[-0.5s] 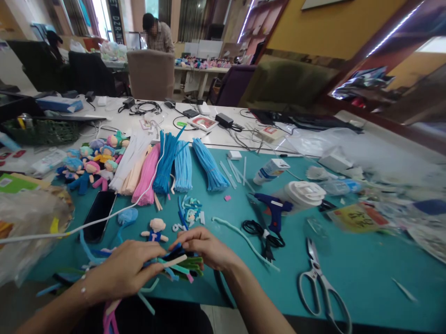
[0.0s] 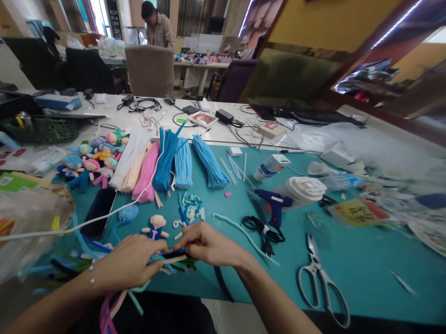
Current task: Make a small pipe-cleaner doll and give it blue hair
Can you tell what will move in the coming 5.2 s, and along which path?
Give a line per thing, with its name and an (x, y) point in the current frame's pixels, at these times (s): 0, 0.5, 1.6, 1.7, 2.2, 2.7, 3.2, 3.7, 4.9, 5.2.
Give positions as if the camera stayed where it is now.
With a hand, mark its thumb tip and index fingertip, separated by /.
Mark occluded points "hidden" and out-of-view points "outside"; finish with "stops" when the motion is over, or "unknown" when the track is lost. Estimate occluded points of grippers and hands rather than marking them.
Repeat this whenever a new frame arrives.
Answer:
bunch of mixed-color pipe cleaners: (143, 264) (145, 265) (154, 259) (154, 259) (165, 258) (170, 260) (162, 259) (166, 221) (197, 154) (200, 155)
left hand: (162, 261)/(170, 256) (168, 235)/(171, 237) (171, 231)/(172, 232) (171, 229)/(172, 233) (174, 233)/(171, 240) (181, 260)/(179, 235) (175, 267)/(184, 234) (164, 242)/(179, 219) (143, 217)/(148, 204) (148, 198)/(152, 187)
right hand: (190, 249)/(171, 257) (191, 263)/(171, 267) (176, 253)/(164, 260) (175, 254)/(163, 260) (172, 246)/(181, 227) (183, 232)/(189, 229) (191, 225)/(190, 229) (207, 175)/(210, 185) (208, 181)/(198, 175) (216, 177)/(211, 164)

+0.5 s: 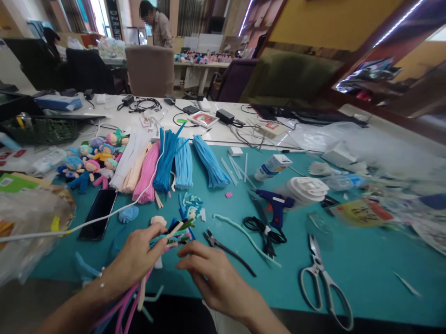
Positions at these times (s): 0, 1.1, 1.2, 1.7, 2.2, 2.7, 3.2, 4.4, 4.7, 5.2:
bunch of mixed-color pipe cleaners: (145, 267) (154, 262) (154, 262) (165, 260) (170, 262) (163, 261) (166, 223) (198, 154) stops
left hand: (168, 237)/(172, 239) (172, 232)/(173, 234) (171, 230)/(173, 234) (175, 234)/(172, 241) (182, 262)/(180, 236) (176, 269)/(184, 235) (164, 244)/(179, 221) (143, 218)/(148, 205) (149, 198)/(153, 188) (144, 180)/(147, 169)
right hand: (191, 265)/(172, 269) (177, 256)/(164, 262) (176, 256)/(164, 262) (173, 248)/(182, 229) (183, 234)/(190, 231) (192, 227)/(191, 231) (208, 177)/(211, 187) (209, 182)/(199, 175) (217, 178)/(211, 164) (165, 169)/(169, 160)

